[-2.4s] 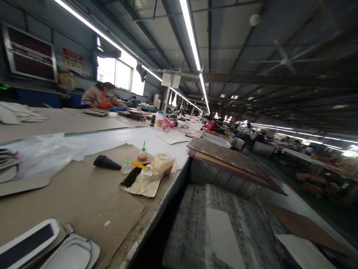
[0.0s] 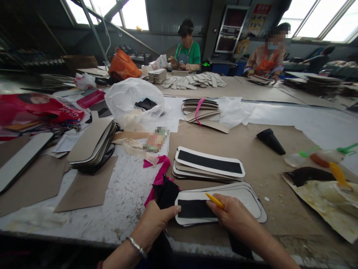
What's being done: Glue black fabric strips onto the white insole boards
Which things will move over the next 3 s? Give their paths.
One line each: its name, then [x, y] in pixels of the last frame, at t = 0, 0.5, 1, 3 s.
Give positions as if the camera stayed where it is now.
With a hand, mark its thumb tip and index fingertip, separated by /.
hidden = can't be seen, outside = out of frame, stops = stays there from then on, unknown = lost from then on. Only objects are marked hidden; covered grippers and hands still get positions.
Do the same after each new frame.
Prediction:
yellow glue brush: [219, 205] [261, 220] [262, 206] [299, 227]
bundle of black fabric strips: [165, 199] [167, 198] [167, 198] [157, 203]
black fabric strip: [210, 210] [212, 214] [211, 207] [218, 217]
white insole board: [215, 203] [215, 203] [212, 207] [218, 220]
left hand: [181, 206]/[175, 207] [180, 206]/[172, 215] [181, 206]/[169, 217] [173, 210]/[159, 223]
right hand: [209, 201]/[216, 212] [247, 216]/[247, 220] [252, 203]/[255, 208] [267, 213]/[264, 220]

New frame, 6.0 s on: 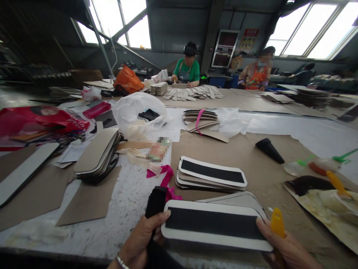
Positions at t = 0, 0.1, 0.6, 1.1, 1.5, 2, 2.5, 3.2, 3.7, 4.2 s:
yellow glue brush: [277, 230] [279, 226] [290, 176] [256, 183] [248, 189] [256, 188] [246, 197] [227, 212] [223, 217] [273, 224]
bundle of black fabric strips: [156, 208] [158, 205] [161, 162] [173, 157] [172, 166] [163, 181] [152, 200] [173, 205] [172, 209] [172, 212]
black fabric strip: [214, 223] [215, 218] [217, 162] hidden hidden hidden hidden hidden hidden hidden
white insole board: [215, 223] [216, 219] [218, 163] [212, 166] [210, 172] stops
pink fabric ribbon: [165, 179] [165, 179] [166, 173] [171, 146] [173, 152] [168, 163] [160, 180] stops
left hand: [170, 211]/[157, 229] [173, 205]/[160, 221] [177, 156]/[172, 151] [175, 155]/[184, 154] [178, 163]/[179, 167] unknown
right hand: [255, 218]/[257, 235] [256, 214]/[258, 231] [260, 175]/[270, 183] [259, 172]/[242, 165] [252, 176]/[235, 171] [264, 178]/[243, 171] unknown

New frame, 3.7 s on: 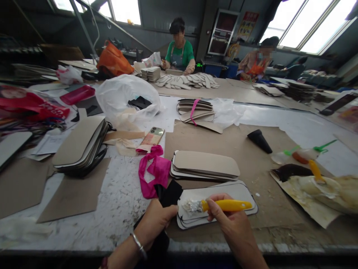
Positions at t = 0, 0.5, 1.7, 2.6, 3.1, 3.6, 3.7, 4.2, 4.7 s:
yellow glue brush: [217, 205] [262, 209] [218, 231] [218, 211] [222, 221] [280, 219] [288, 224] [199, 206] [173, 246]
bundle of black fabric strips: [167, 200] [167, 202] [163, 206] [162, 205] [163, 206] [158, 201] [156, 202] [164, 238] [131, 226]
left hand: [181, 207]/[175, 209] [179, 209]/[171, 215] [177, 213]/[167, 227] [176, 214]/[167, 226] [178, 213]/[166, 227] [175, 208]/[169, 212] [172, 210]/[165, 212] [183, 263]/[179, 265] [150, 215]/[151, 232]
right hand: [211, 197]/[211, 203] [256, 202]/[254, 202] [212, 226]/[206, 224] [214, 207]/[211, 208] [220, 213]/[216, 216] [273, 214]/[267, 208] [270, 214]/[263, 208] [189, 203]/[181, 222] outside/[153, 245]

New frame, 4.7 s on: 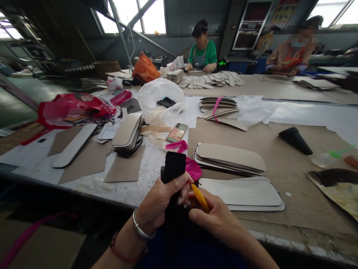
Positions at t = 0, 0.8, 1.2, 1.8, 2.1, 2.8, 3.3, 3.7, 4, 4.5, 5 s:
yellow glue brush: [202, 202] [184, 207] [177, 175] [171, 113] [173, 129] [191, 182] [210, 186] [221, 186] [229, 184] [243, 187] [253, 190]
bundle of black fabric strips: [175, 179] [164, 195] [144, 187] [94, 189] [115, 183] [166, 186] [174, 186] [181, 188] [184, 188] [190, 197] [186, 186]
black fabric strip: hidden hidden hidden hidden hidden hidden [194, 184] [202, 186] [205, 191] [217, 198] [253, 203]
pink fabric ribbon: [189, 164] [189, 164] [173, 163] [175, 139] [182, 134] stops
left hand: [187, 175]/[188, 186] [166, 174]/[173, 174] [153, 176]/[158, 183] [107, 181]/[112, 182] [127, 184]/[132, 184] [177, 191]/[183, 203] [196, 192]/[196, 203] [203, 194]/[202, 205] [208, 197]/[209, 204] [215, 211]/[211, 216] [204, 190]/[197, 192]
right hand: [191, 209]/[186, 201] [169, 213]/[174, 217] [166, 188]/[174, 181] [176, 118]/[177, 120] [165, 135]/[171, 140] [174, 183]/[182, 194] [190, 183]/[196, 193] [203, 180]/[210, 190] [215, 173]/[216, 187] [223, 177]/[219, 185] [237, 194]/[250, 203]

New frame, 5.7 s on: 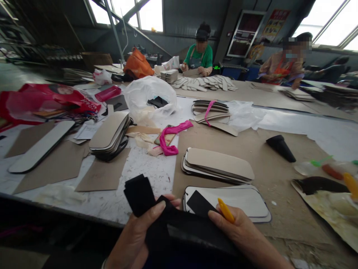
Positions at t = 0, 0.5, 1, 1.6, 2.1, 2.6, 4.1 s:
yellow glue brush: [228, 214] [226, 202] [210, 191] [228, 197] [249, 203] [249, 206] [284, 222]
bundle of black fabric strips: [144, 203] [164, 192] [173, 188] [173, 188] [172, 188] [175, 189] [164, 192]
white insole board: [225, 202] [225, 202] [225, 202] [225, 202] [225, 202] [217, 207] [217, 211]
black fabric strip: [215, 218] [234, 222] [223, 208] [219, 207] [215, 206] [216, 207] [217, 211]
left hand: [166, 202]/[165, 198] [183, 202]/[180, 200] [187, 200]/[183, 203] [189, 199]/[182, 203] [187, 199]/[178, 208] [187, 198]/[176, 212] [178, 203]/[169, 215]
right hand: [206, 211]/[217, 226] [214, 209]/[228, 216] [204, 198]/[211, 204] [223, 204]/[227, 207] [253, 204]/[250, 205] [251, 208]/[249, 208] [260, 210]/[261, 219]

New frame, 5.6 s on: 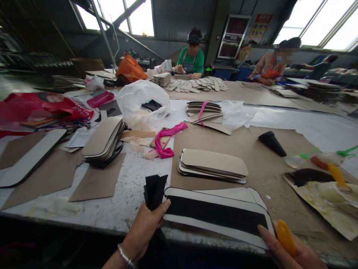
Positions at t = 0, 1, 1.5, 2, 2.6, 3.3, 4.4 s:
yellow glue brush: hidden hidden [282, 234] [278, 231] [273, 202] [250, 164] [213, 201]
bundle of black fabric strips: [155, 197] [154, 197] [154, 196] [158, 187] [163, 177] [173, 171] [167, 192]
white insole board: [215, 216] [215, 218] [209, 214] [212, 219] [216, 194] [214, 162] [215, 161]
black fabric strip: [215, 215] [212, 217] [207, 213] [212, 218] [215, 194] [214, 162] [215, 161]

